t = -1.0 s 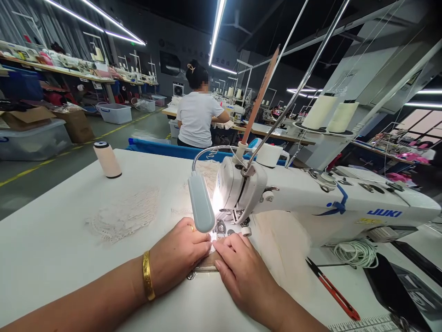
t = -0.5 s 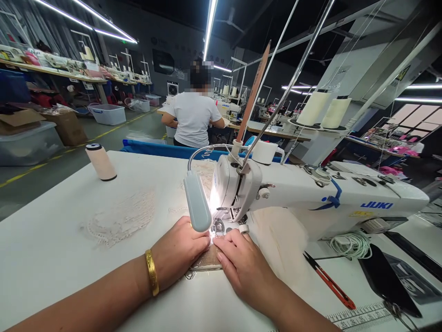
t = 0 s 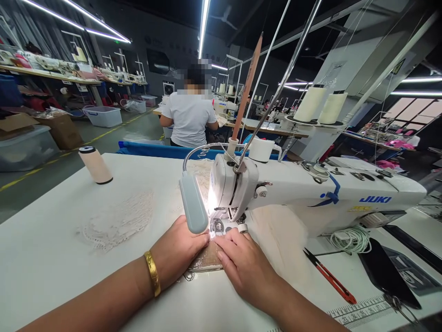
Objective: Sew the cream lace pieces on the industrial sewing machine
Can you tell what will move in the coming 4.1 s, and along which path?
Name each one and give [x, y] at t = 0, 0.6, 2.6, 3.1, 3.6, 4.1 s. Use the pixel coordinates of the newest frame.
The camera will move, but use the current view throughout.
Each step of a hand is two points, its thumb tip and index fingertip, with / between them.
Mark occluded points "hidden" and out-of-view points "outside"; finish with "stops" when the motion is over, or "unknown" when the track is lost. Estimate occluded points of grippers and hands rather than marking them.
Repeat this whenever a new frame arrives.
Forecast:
cream lace piece: [209, 236] [203, 232] [179, 224] stops
cream lace piece: hidden hidden hidden [199, 297] [196, 292] [206, 309]
left hand: [218, 237]/[218, 247] [216, 230]/[218, 236] unknown
right hand: [235, 252]/[226, 256] [242, 242]/[232, 230] [241, 247]/[231, 251] [229, 279]/[219, 283] [225, 283]/[222, 284] [242, 301]/[225, 286]

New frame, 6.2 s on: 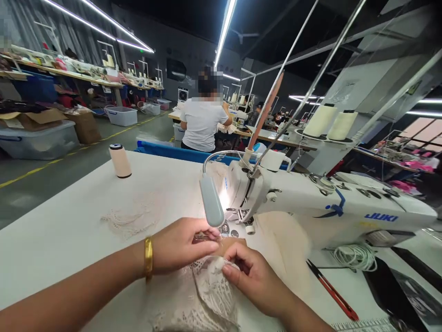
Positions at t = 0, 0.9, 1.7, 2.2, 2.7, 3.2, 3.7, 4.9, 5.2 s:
cream lace piece: [207, 295] [220, 280] [213, 288] [197, 267] [198, 259] [204, 261] [205, 266] [209, 254] [209, 252]
left hand: [227, 243]/[227, 242] [232, 253]/[228, 262] [228, 264]/[210, 282] unknown
right hand: [232, 268]/[237, 273] [236, 258]/[240, 257] [236, 278]/[242, 284] [236, 260]/[243, 269] [247, 267]/[230, 267] [246, 266]/[228, 266] [246, 267]/[228, 266] [247, 266]/[228, 255] [247, 265]/[228, 256]

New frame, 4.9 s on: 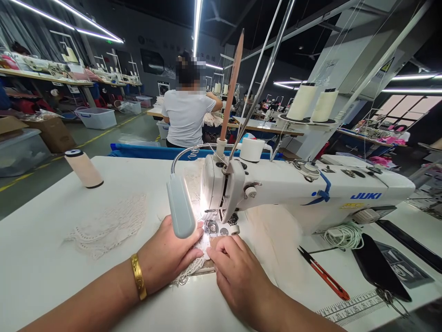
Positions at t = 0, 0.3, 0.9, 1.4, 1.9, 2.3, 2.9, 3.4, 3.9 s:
cream lace piece: [195, 262] [194, 259] [192, 258] [192, 248] [200, 247] [200, 246] [200, 241] stops
left hand: [208, 249]/[213, 235] [208, 248]/[214, 237] [205, 241]/[208, 244] [204, 238]/[208, 250] [206, 246]/[209, 265] [205, 246]/[208, 263] [209, 242]/[214, 255] [209, 240]/[210, 252] [207, 237]/[204, 253]
right hand: [238, 268]/[216, 260] [237, 267]/[216, 261] [233, 262]/[219, 266] [229, 262]/[215, 259] [228, 262]/[212, 260] [229, 262]/[212, 260] [230, 257]/[217, 260] [229, 254]/[217, 254] [231, 253]/[221, 263]

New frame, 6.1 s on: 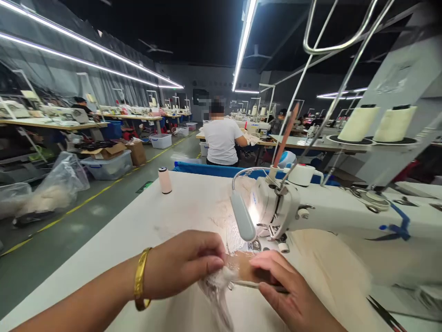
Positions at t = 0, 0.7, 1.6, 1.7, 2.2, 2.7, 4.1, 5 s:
cream lace piece: [219, 291] [246, 294] [245, 294] [246, 295] [221, 278] [227, 273] [240, 271] [240, 265]
left hand: [234, 256]/[224, 264] [273, 264]/[256, 271] [271, 260]/[266, 273] [272, 259]/[265, 274] [260, 254]/[247, 253] unknown
right hand: [276, 283]/[260, 269] [267, 278]/[269, 272] [274, 264]/[278, 269] [275, 265]/[279, 270] [267, 290]/[265, 302] [283, 281]/[263, 275] [282, 283]/[262, 272] [281, 282]/[260, 265]

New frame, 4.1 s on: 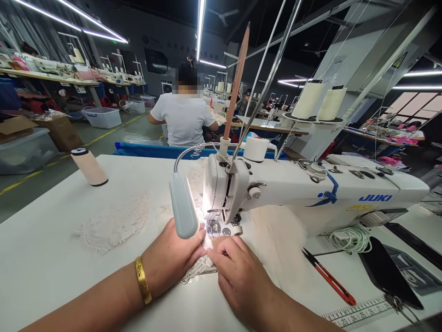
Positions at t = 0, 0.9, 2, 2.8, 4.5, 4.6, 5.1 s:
cream lace piece: [198, 264] [194, 259] [198, 248] [195, 239] [167, 227] stops
cream lace piece: hidden hidden hidden hidden hidden [99, 234] [193, 307]
left hand: [214, 246]/[214, 239] [207, 244]/[211, 242] [207, 245]/[211, 260] [209, 235]/[212, 247] unknown
right hand: [237, 268]/[216, 264] [236, 267]/[214, 257] [231, 261]/[216, 256] [235, 249]/[222, 242] unknown

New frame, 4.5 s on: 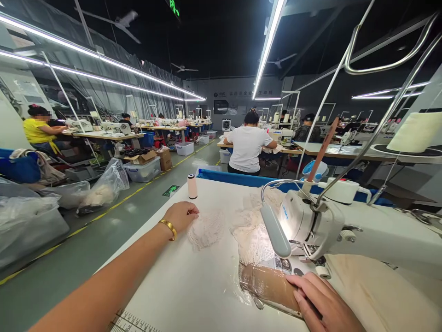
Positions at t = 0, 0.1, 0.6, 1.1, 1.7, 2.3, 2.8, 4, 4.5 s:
cream lace piece: hidden [204, 227] [280, 317] [271, 316] [297, 331] [285, 310] [287, 309] [262, 293] [268, 284]

